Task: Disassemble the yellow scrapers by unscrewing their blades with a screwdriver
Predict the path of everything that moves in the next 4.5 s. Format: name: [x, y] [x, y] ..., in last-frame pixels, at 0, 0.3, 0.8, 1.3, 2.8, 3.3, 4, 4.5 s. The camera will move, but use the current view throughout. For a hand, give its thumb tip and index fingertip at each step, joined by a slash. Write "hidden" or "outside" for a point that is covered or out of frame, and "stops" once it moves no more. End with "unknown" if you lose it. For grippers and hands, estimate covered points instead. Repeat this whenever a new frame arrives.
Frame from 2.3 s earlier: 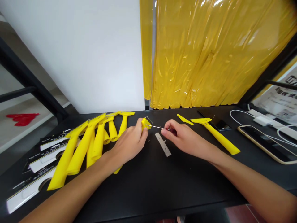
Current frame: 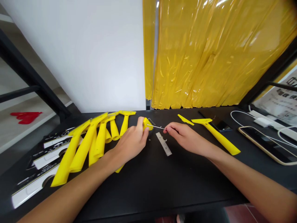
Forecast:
small red-handled screwdriver: [165, 129] [165, 129] [166, 127] [168, 125] [177, 109] [168, 131] [171, 140] [175, 145]
metal scraper blade: [151, 121] [151, 121] [151, 121] [152, 123] [172, 116] [162, 142] [160, 140] [164, 143]
left hand: [148, 128]/[146, 125] [147, 128]/[147, 123] [147, 129]/[147, 123] [148, 130]/[148, 126] [151, 135]/[154, 128] [151, 137]/[155, 132] [150, 136]/[152, 130] [150, 135]/[152, 130]
right hand: [167, 128]/[166, 135] [165, 131]/[164, 131] [166, 129]/[165, 123] [167, 126]/[165, 120] [173, 113]/[174, 117] [167, 134]/[167, 138] [167, 150]/[171, 150] [173, 151]/[174, 148]

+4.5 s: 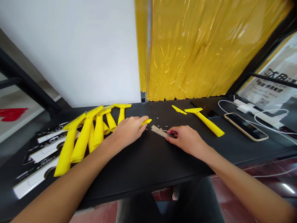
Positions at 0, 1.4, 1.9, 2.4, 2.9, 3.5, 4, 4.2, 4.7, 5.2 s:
small red-handled screwdriver: [169, 132] [195, 143] [174, 111] [156, 117] [160, 117] [160, 114] [160, 121] [160, 121] [167, 110] [185, 106]
metal scraper blade: [160, 132] [183, 135] [169, 114] [173, 113] stops
metal scraper blade: [160, 131] [183, 133] [169, 112] [173, 112] stops
small yellow clamp plate: hidden hidden hidden [150, 118] [152, 117] [152, 118] [155, 123] [155, 123] [162, 109] [181, 106]
left hand: [146, 124]/[148, 120] [144, 122]/[147, 117] [146, 124]/[147, 116] [146, 124]/[151, 114] [147, 125]/[145, 119] [148, 126]/[147, 121] [149, 127]/[150, 122] stops
right hand: [168, 138]/[168, 135] [192, 140]/[189, 140] [171, 114]/[172, 116] [152, 120]/[156, 126] [152, 121]/[152, 119] [153, 119]/[153, 111] [158, 137]/[152, 112] [158, 136]/[153, 114] [161, 116]/[162, 102] [179, 113]/[181, 98]

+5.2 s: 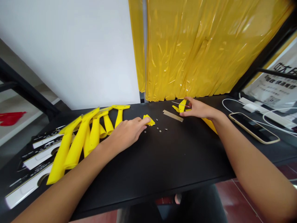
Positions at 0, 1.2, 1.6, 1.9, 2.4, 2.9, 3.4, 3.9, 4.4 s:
small red-handled screwdriver: [187, 106] [153, 127] [200, 124] [204, 123] [184, 115] [165, 116] [166, 117] [170, 106] [167, 110]
yellow scraper: [138, 126] [151, 131] [195, 123] [201, 122] [203, 124] [206, 126] stops
yellow scraper: [119, 116] [119, 116] [119, 116] [119, 116] [119, 116] [119, 116] [119, 116] [125, 116] [136, 127]
left hand: [145, 127]/[149, 123] [145, 113]/[142, 113] [142, 120]/[146, 117] [144, 125]/[147, 125] [150, 126]/[153, 128] [151, 127]/[154, 125] [153, 125]/[157, 126] [125, 119]/[125, 109] [143, 119]/[141, 114]
right hand: [180, 114]/[182, 98] [148, 132]/[151, 133] [195, 126]/[196, 129] [200, 125]/[205, 128] [178, 116]/[180, 121] [160, 118]/[161, 125] [159, 117]/[158, 123] [169, 106]/[168, 114] [169, 106]/[168, 106]

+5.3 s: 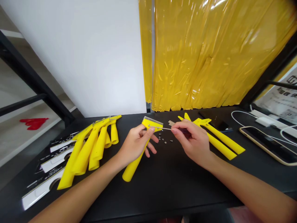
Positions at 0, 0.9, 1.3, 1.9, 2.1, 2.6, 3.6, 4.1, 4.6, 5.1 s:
small red-handled screwdriver: [173, 129] [172, 129] [172, 129] [166, 131] [168, 131] [165, 131] [168, 127] stops
yellow scraper: [141, 151] [142, 154] [141, 154] [140, 135] [137, 145] [140, 135] [141, 133] [140, 132] [140, 131] [138, 143]
left hand: [156, 128]/[155, 132] [156, 127]/[156, 133] [156, 128]/[155, 133] [149, 128]/[148, 119] [149, 129]/[149, 134] [146, 128]/[149, 116] [146, 128]/[149, 124] [146, 128]/[149, 122] [146, 128]/[149, 120] [145, 126]/[149, 123]
right hand: [173, 130]/[173, 132] [173, 129]/[172, 131] [173, 130]/[172, 132] [167, 133]/[170, 140] [167, 135]/[169, 136] [164, 133]/[169, 140] [169, 129]/[169, 132] [167, 131]/[169, 135] [167, 131]/[168, 133] [167, 132]/[168, 131]

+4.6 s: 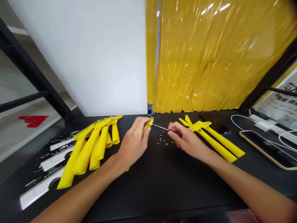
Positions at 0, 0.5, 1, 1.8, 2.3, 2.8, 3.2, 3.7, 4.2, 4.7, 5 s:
yellow scraper: [143, 131] [141, 143] [141, 143] [141, 148] [139, 146] [140, 146] [140, 146] [141, 149] [133, 148] [139, 149] [135, 149]
left hand: [149, 128]/[152, 121] [148, 126]/[151, 124] [149, 128]/[153, 123] [155, 132]/[153, 130] [154, 129]/[147, 126] [153, 129]/[147, 125] [153, 130]/[148, 126] [155, 130]/[148, 126] [152, 133]/[150, 127] [156, 130]/[148, 127] [152, 131]/[149, 127]
right hand: [169, 132]/[170, 134] [169, 133]/[169, 133] [169, 132]/[170, 134] [171, 135]/[174, 136] [173, 129]/[171, 133] [173, 131]/[170, 134] [173, 131]/[170, 134] [173, 131]/[169, 124] [174, 136]/[164, 133] [176, 131]/[169, 125] [175, 137]/[164, 137]

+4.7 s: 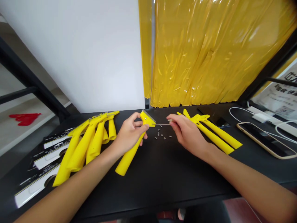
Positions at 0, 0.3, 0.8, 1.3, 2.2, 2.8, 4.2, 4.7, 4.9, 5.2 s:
small red-handled screwdriver: [169, 124] [163, 128] [169, 129] [163, 129] [164, 127] [170, 124] stops
left hand: [152, 125]/[144, 122] [148, 126]/[145, 122] [151, 125]/[146, 118] [150, 124]/[145, 112] [150, 125]/[148, 115] [150, 124]/[148, 115] [150, 127]/[149, 120] stops
right hand: [173, 125]/[166, 120] [172, 132]/[161, 132] [168, 128]/[173, 135] [165, 133]/[167, 138] [166, 125]/[162, 133] [172, 119]/[168, 118] [167, 124]/[166, 121] [168, 122]/[167, 123] [169, 123]/[166, 119] [169, 122]/[166, 123]

